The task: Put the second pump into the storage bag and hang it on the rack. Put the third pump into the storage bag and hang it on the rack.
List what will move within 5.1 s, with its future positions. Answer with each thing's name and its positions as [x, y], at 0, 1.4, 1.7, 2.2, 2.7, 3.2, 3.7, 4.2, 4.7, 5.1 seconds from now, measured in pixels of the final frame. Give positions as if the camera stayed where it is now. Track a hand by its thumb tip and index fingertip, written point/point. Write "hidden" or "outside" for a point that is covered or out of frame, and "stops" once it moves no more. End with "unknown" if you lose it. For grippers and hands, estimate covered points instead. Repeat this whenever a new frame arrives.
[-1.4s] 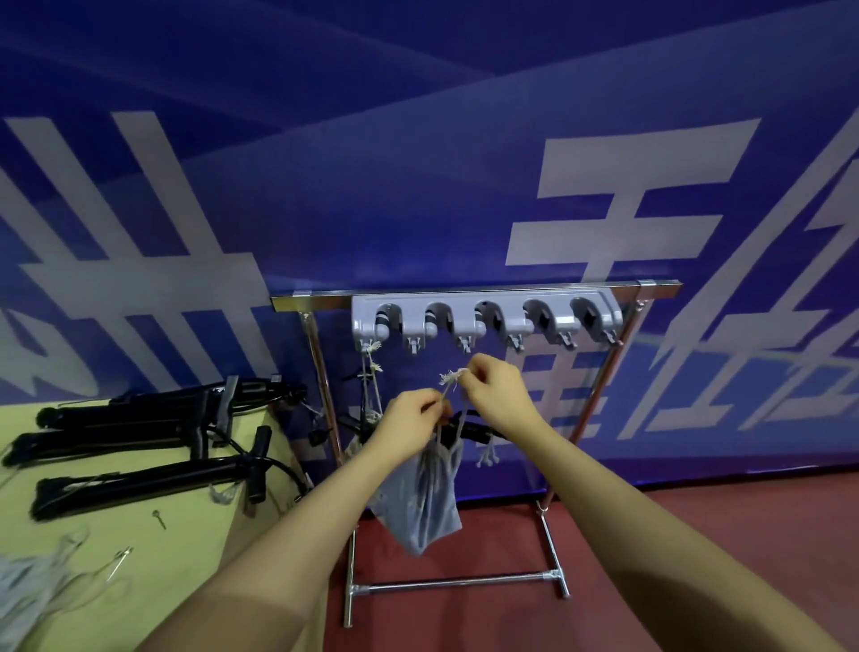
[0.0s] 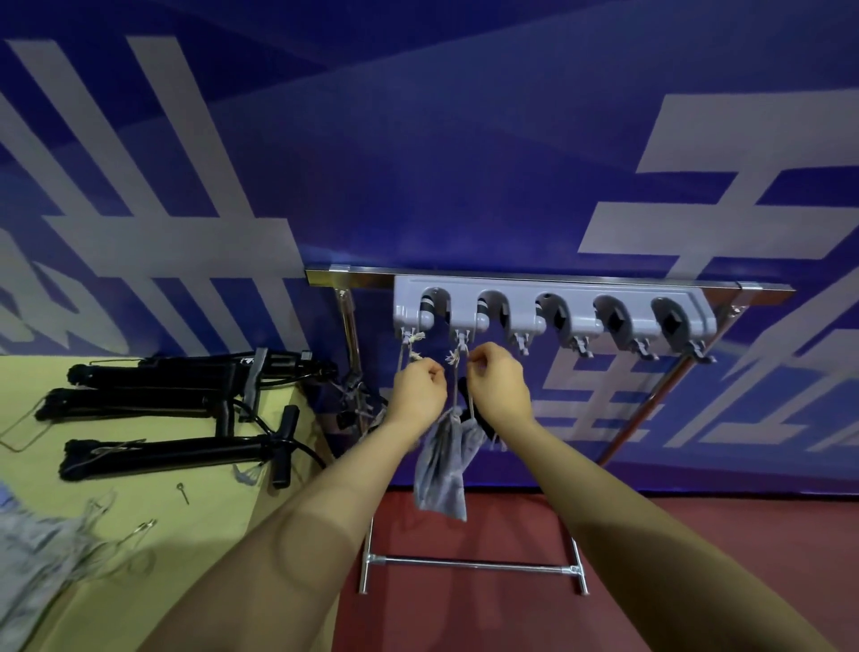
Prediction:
animal-print drawstring bag: [34, 565] outside outside outside outside outside outside outside outside outside
small metal inflation needle: [183, 493] [183, 493] [183, 493] hidden hidden hidden hidden [27, 433] hidden hidden
left hand: [434, 377]/[446, 380] outside/[5, 569] outside outside outside outside [14, 500]/[38, 433] outside outside outside
right hand: [476, 361]/[472, 359] [44, 578]/[39, 537] [15, 538]/[18, 536] [35, 472]/[23, 476] [14, 486]/[25, 480] [138, 490]/[139, 482] [193, 492]/[205, 487] [33, 442]/[39, 445] outside [82, 453]/[88, 426]

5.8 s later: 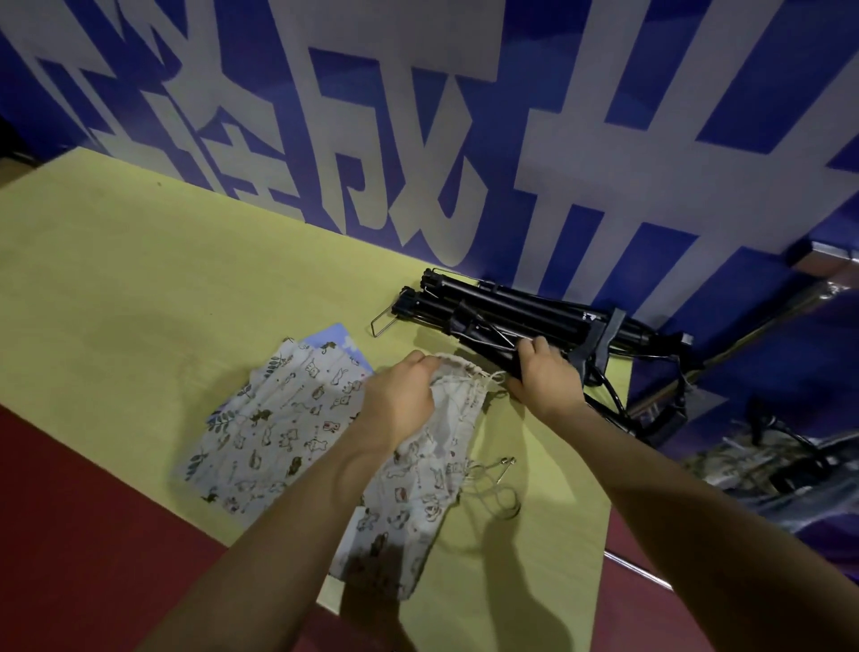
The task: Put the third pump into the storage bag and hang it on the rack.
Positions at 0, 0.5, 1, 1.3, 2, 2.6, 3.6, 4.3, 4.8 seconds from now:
animal-print drawstring bag: [429, 437] [417, 430] [377, 468] [377, 463] [390, 457] [385, 467] [339, 487] [350, 475] [365, 468]
black hand pump: [550, 380] [549, 402] [525, 438] [516, 437] [503, 353] [464, 370] [360, 368] [331, 379] [322, 378]
left hand: [415, 381]/[438, 355] [401, 378]/[425, 315] [398, 410]/[430, 337] [420, 406]/[421, 358] [439, 384]/[410, 351] [395, 390]/[400, 310] [342, 349]/[353, 268] [376, 342]/[340, 253] [361, 338]/[342, 258]
right hand: [509, 374]/[523, 347] [502, 395]/[521, 377] [445, 422]/[457, 388] [432, 414]/[444, 383] [496, 344]/[513, 333] [458, 341]/[479, 332] [347, 383]/[369, 328] [388, 372]/[374, 360] [436, 359]/[433, 376]

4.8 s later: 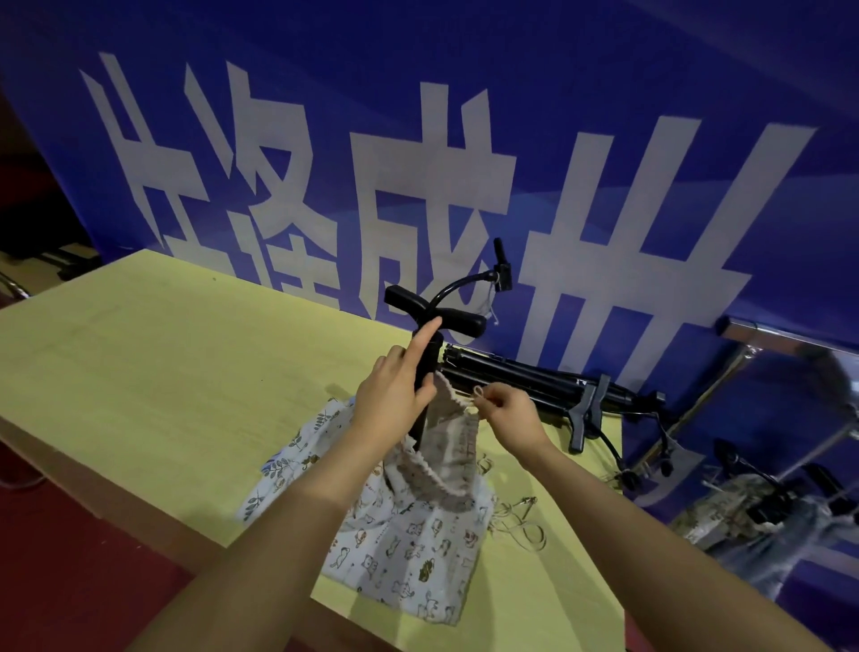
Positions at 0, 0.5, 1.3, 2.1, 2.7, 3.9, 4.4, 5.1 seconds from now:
animal-print drawstring bag: [429, 477] [432, 461] [428, 388] [438, 389] [444, 389] [461, 398] [570, 418] [846, 630]
black hand pump: [423, 383] [426, 388] [433, 319] [443, 303] [456, 284] [480, 284] [643, 254] outside
left hand: [431, 371]/[430, 310] [437, 379]/[439, 318] [441, 329]/[436, 249] [463, 294]/[449, 247] [448, 305]/[467, 283] [501, 294]/[478, 295] [702, 272]/[641, 273] outside
right hand: [477, 395]/[475, 409] [490, 389]/[473, 373] [528, 184]/[516, 225] [517, 207]/[502, 242] [524, 200]/[514, 243] [568, 149]/[558, 195] outside/[848, 142] outside

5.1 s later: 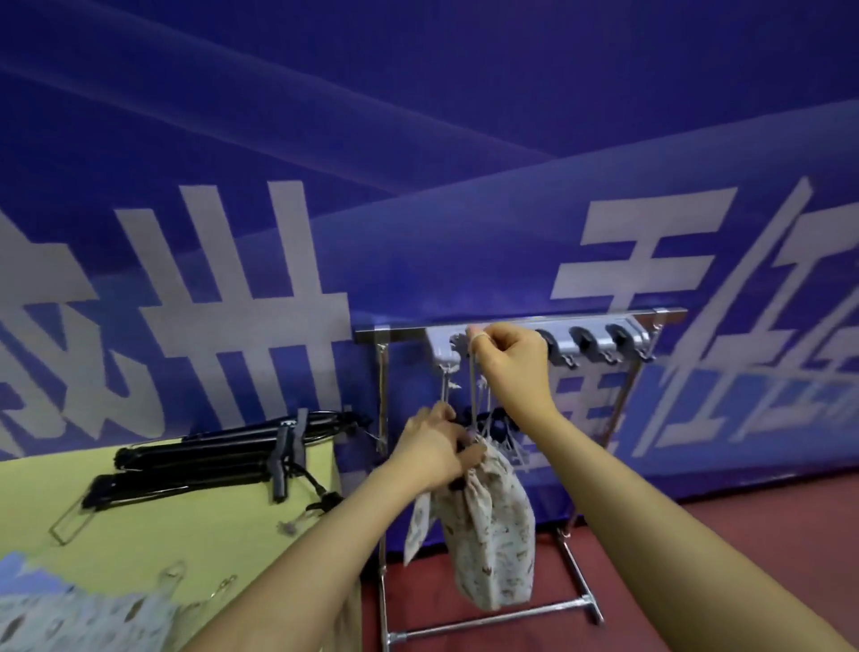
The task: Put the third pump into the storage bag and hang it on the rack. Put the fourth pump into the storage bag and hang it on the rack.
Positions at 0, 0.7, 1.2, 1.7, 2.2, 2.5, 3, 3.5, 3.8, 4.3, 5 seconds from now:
animal-print drawstring bag: [486, 531] [550, 517] [514, 477] [508, 485] stops
black hand pump: [466, 450] [558, 496] [524, 451] [516, 455] [511, 447] stops
animal-print drawstring bag: [87, 625] [87, 625] [87, 625] [87, 625] [87, 625] [87, 625] [87, 625] outside outside outside outside
left hand: [484, 442]/[468, 443] [546, 430]/[555, 431] [522, 375]/[529, 379] [517, 383]/[522, 389] [470, 383]/[479, 382] [343, 415]/[353, 415] [115, 588]/[127, 583] outside [98, 636]/[97, 622] [4, 619]/[63, 535] [64, 611]/[79, 515]
right hand: [472, 324]/[490, 362] [558, 393]/[571, 408] [549, 362]/[543, 363] [538, 375]/[539, 381] [494, 374]/[494, 382] [391, 402]/[388, 408] [185, 559]/[168, 570] [154, 642]/[137, 622] [132, 594]/[119, 616] [92, 535]/[88, 536] [221, 554]/[216, 552]

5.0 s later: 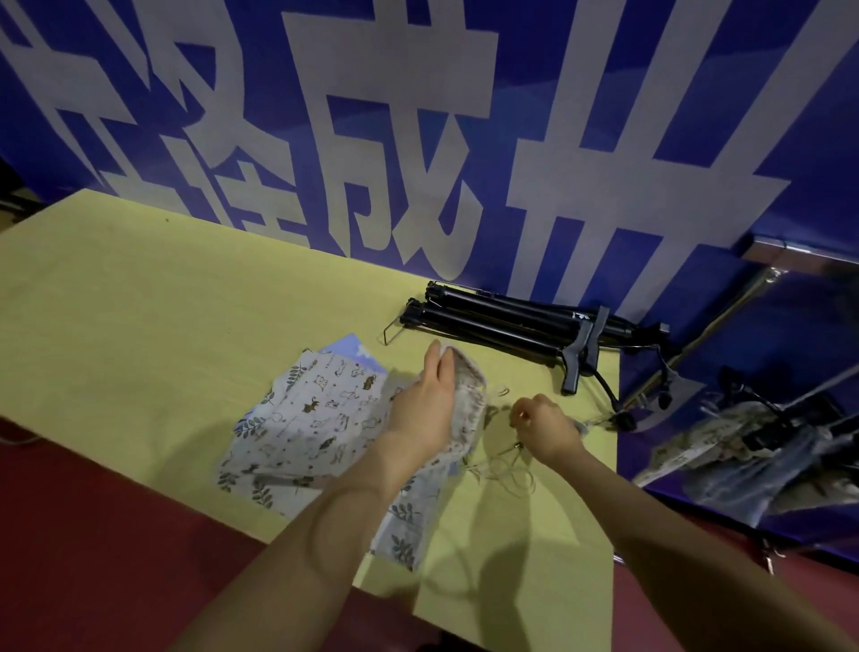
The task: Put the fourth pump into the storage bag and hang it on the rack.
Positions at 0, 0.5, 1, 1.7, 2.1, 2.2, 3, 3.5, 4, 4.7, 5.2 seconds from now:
animal-print drawstring bag: [369, 423] [369, 430] [383, 413] [408, 406] [383, 421] [381, 420] [412, 396] [401, 377] [393, 387] [386, 388] [385, 374]
black hand pump: [490, 333] [490, 333] [490, 333] [493, 335] [493, 343] [491, 346] [507, 318] [537, 347] [524, 358] [494, 363] [495, 315]
left hand: [425, 413]/[444, 339] [437, 418]/[452, 350] [429, 381]/[436, 306] [449, 352]/[450, 299] [452, 342]/[454, 309] [448, 341]/[450, 310] [440, 353]/[430, 309] [411, 345]/[403, 301] [408, 342]/[411, 274] [428, 361]/[460, 296] [457, 332]/[454, 308]
right hand: [522, 422]/[512, 416] [516, 422]/[513, 430] [443, 375]/[438, 375] [516, 340]/[508, 324] [511, 351]/[511, 324] [504, 349]/[506, 324] [505, 338]/[514, 319] [539, 379]/[539, 346] [535, 389]/[535, 368] [497, 375]/[503, 358] [479, 331]/[489, 315]

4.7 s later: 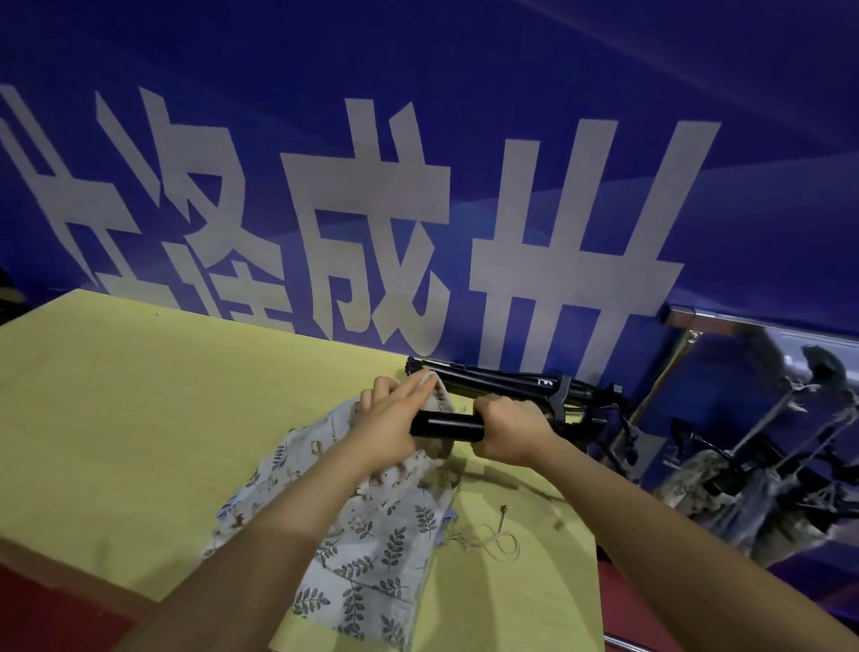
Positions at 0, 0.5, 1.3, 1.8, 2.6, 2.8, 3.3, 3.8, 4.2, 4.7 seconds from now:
animal-print drawstring bag: [369, 464] [370, 444] [396, 438] [402, 447] [394, 444] [387, 431] [383, 410] [453, 357] [454, 393] [576, 418]
black hand pump: [470, 428] [467, 380] [423, 340] [399, 352] [390, 366] [392, 363] [402, 317] [390, 232] [456, 335] [578, 375]
left hand: [409, 428]/[434, 367] [433, 399]/[429, 378] [407, 373]/[397, 345] [391, 394]/[376, 373] [423, 360]/[392, 337] [401, 323]/[382, 299] [422, 300]/[405, 301] [437, 244]/[425, 252] [485, 276]/[460, 286] [625, 284]/[568, 289]
right hand: [472, 437]/[477, 421] [452, 396]/[459, 382] [449, 355]/[452, 368] [460, 318]/[449, 301] [421, 292]/[417, 312] [412, 270]/[415, 295] [413, 184]/[419, 231] [462, 85]/[476, 137] [515, 108]/[517, 160] [652, 142]/[666, 195]

